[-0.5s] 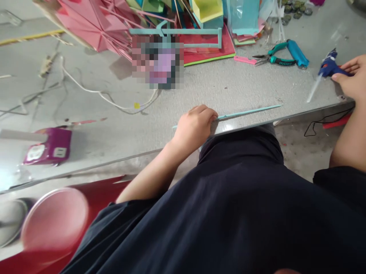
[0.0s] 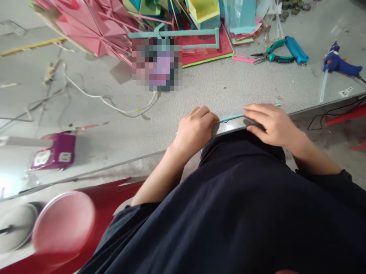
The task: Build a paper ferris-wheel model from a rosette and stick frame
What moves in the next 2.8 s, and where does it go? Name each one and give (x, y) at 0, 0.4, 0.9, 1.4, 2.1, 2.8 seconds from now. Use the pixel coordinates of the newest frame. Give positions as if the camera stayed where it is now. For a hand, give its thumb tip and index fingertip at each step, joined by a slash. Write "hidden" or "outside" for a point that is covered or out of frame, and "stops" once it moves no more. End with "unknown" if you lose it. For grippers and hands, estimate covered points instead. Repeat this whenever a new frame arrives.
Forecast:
left hand: (210, 119)/(216, 122) (213, 119)/(220, 122) (225, 132)/(224, 121) (227, 137)/(223, 121) (227, 138)/(224, 120) (223, 144)/(226, 132)
right hand: (248, 125)/(240, 114) (232, 136)/(228, 115) (231, 135)/(227, 116) (231, 138)/(228, 118) (230, 139)/(228, 117) (234, 144)/(231, 123)

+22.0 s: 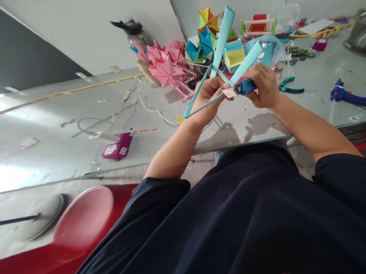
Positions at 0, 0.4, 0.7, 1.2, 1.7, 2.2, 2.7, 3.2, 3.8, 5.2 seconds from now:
light blue paper stand frame: (216, 82) (218, 85) (218, 84) (218, 83) (219, 86) (221, 87) (221, 91) (223, 94) (211, 86) (219, 103)
blue utility knife: (244, 88) (246, 89) (249, 88) (250, 86) (248, 88) (248, 88) (250, 93) (250, 93) (251, 85) (253, 96)
left hand: (234, 78)/(223, 95) (236, 82)/(227, 98) (234, 82)/(227, 98) (233, 83)/(227, 97) (229, 88)/(228, 101) (229, 88)/(226, 101) (234, 98)/(232, 107) (234, 101)/(231, 107) (225, 85)/(221, 99) (238, 105)/(237, 110)
right hand: (246, 98)/(234, 79) (246, 97)/(236, 85) (248, 98)/(238, 84) (249, 93)/(242, 81) (251, 95)/(240, 82) (247, 96)/(240, 83) (249, 99)/(242, 84) (249, 101)/(240, 86) (250, 93)/(244, 79) (253, 100)/(245, 87)

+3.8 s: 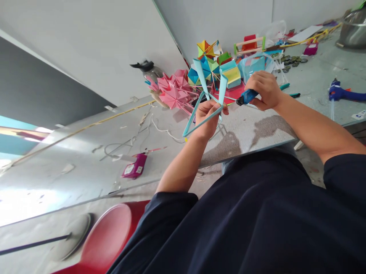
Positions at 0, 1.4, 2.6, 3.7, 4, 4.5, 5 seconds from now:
light blue paper stand frame: (209, 105) (216, 119) (208, 100) (210, 99) (208, 101) (208, 105) (211, 105)
blue utility knife: (247, 97) (249, 106) (236, 98) (239, 99) (241, 102) (243, 101) (239, 100)
left hand: (220, 103)/(219, 114) (233, 119)/(234, 122) (223, 95)/(219, 107) (224, 100)/(224, 106) (230, 102)/(225, 117) (223, 102)/(223, 117) (231, 99)/(232, 113)
right hand: (246, 104)/(240, 92) (249, 111)/(240, 100) (240, 100)/(228, 90) (236, 104)/(233, 90) (241, 109)/(233, 94) (243, 105)/(234, 92) (238, 105)/(232, 92)

